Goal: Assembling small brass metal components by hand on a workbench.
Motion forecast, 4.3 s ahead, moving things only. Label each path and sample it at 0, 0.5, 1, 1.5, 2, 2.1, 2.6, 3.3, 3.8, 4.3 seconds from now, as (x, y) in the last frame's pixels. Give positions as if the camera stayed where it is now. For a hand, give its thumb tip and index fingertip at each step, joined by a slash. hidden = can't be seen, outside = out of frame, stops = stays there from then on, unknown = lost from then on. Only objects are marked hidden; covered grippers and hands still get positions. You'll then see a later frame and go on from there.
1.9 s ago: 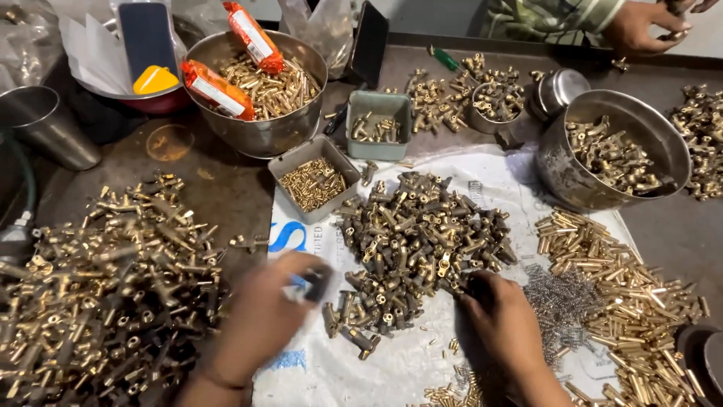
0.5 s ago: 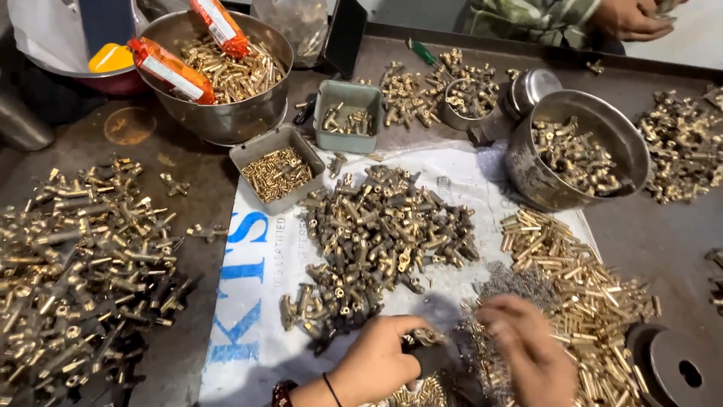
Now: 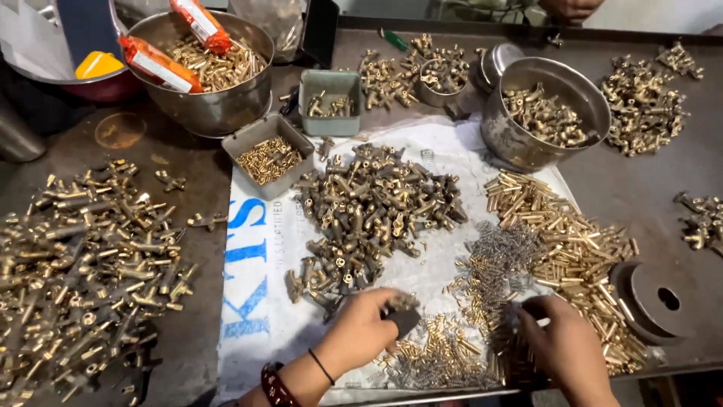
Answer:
brass valve body: (402, 304) (407, 319) (394, 339) (380, 305) (394, 330) (396, 331) hidden hidden hidden hidden
brass valve body: hidden hidden hidden hidden hidden hidden (451, 212) (395, 309) (402, 317) (411, 315)
left hand: (405, 321)/(414, 308) (405, 338)/(410, 324) (406, 317)/(411, 331) (385, 278)/(396, 310) (391, 299)/(407, 315) (394, 303)/(410, 317) (403, 290)/(398, 320) (408, 320)/(416, 306) (405, 330)/(412, 314) (418, 333)/(431, 321)
right hand: (517, 317)/(519, 308) (435, 311)/(431, 300) (430, 299)/(427, 284) (425, 255)/(428, 248) (410, 325)/(414, 313) (412, 328)/(416, 316) (453, 225)/(448, 209) (436, 325)/(432, 308) (422, 318)/(426, 306) (552, 293)/(553, 277)

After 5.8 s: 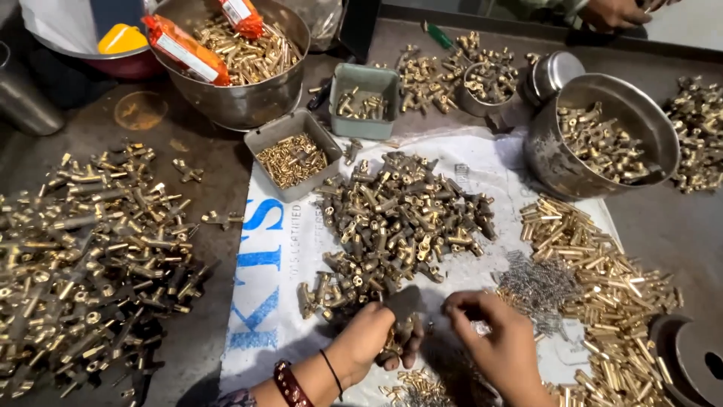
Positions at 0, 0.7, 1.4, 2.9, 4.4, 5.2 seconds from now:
brass valve body: hidden hidden hidden (398, 392) (422, 335) (420, 329)
left hand: (409, 302)/(419, 333) (415, 311)/(426, 324) (170, 262)/(153, 237) (379, 404)/(384, 398) (422, 351)/(438, 331) (425, 346)/(428, 341)
right hand: (450, 316)/(450, 303) (426, 344)/(432, 335) (462, 344)/(464, 334) unknown

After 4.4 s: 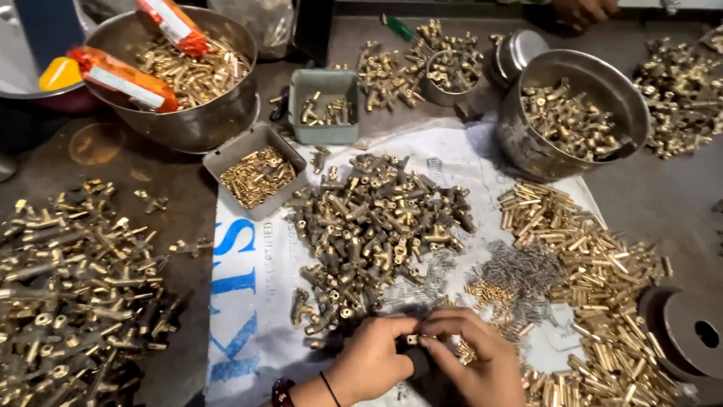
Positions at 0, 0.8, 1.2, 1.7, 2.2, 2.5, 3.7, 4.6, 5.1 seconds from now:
brass valve body: (410, 339) (409, 332) (422, 354) (394, 346) (402, 348) (405, 363) hidden hidden hidden
brass valve body: hidden hidden hidden hidden hidden hidden (403, 332) (398, 347) (407, 343)
left hand: (412, 356)/(427, 333) (416, 348)/(419, 343) (429, 377)/(426, 364) (405, 326)/(416, 349) (405, 315)/(416, 354) (405, 331)/(416, 350) (414, 348)/(431, 326) (416, 368)/(427, 360) (412, 361)/(425, 346)
right hand: (429, 342)/(430, 330) (550, 309)/(553, 297) (448, 355)/(450, 323) (437, 402)/(429, 377) (440, 356)/(441, 342) (425, 365)/(430, 354) (469, 286)/(466, 274) (463, 273)/(464, 254) (424, 350)/(425, 336)

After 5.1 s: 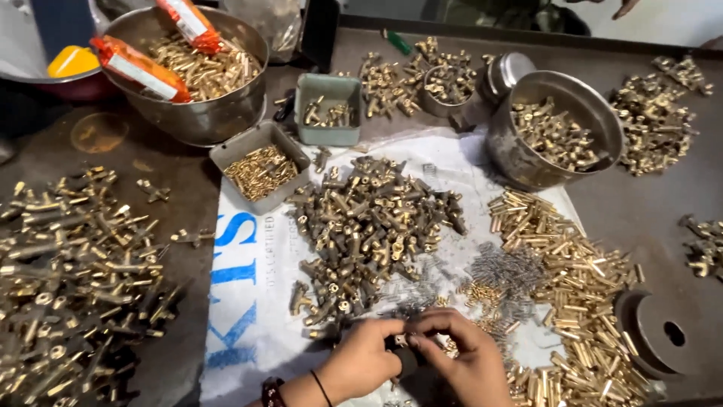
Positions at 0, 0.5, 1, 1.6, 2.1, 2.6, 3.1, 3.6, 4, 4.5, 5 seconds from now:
brass valve body: (399, 340) (402, 338) (399, 343) (408, 350) (402, 349) (401, 381) (392, 355) stops
small brass rod: hidden hidden (570, 325) (422, 341) (408, 344) hidden hidden hidden hidden hidden hidden
left hand: (404, 357)/(416, 344) (410, 355)/(422, 347) (403, 360)/(421, 345) (405, 372)/(422, 355) (411, 367)/(418, 359) (419, 351)/(420, 373) (407, 330)/(412, 359) (404, 332)/(412, 358) (409, 330)/(413, 361) (398, 326)/(408, 350) (404, 328)/(409, 355)
right hand: (416, 345)/(418, 332) (549, 320)/(559, 314) (541, 318)/(552, 311) (432, 340)/(427, 327) (424, 345)/(425, 333) (424, 367)/(423, 349) (475, 309)/(475, 296) (454, 324)/(461, 315) (448, 323)/(452, 310) stops

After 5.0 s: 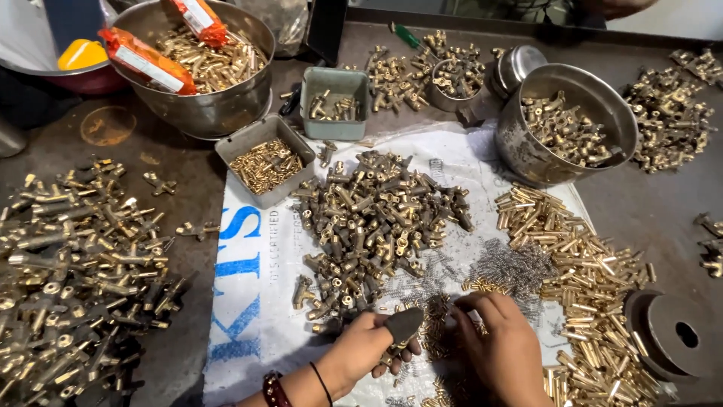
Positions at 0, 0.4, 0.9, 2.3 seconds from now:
left hand: (410, 323)/(415, 350) (406, 322)/(415, 345) (395, 309)/(409, 334) (400, 315)/(411, 334)
right hand: (456, 318)/(463, 306) (448, 325)/(451, 313) (425, 349)/(427, 337) (436, 288)/(444, 276)

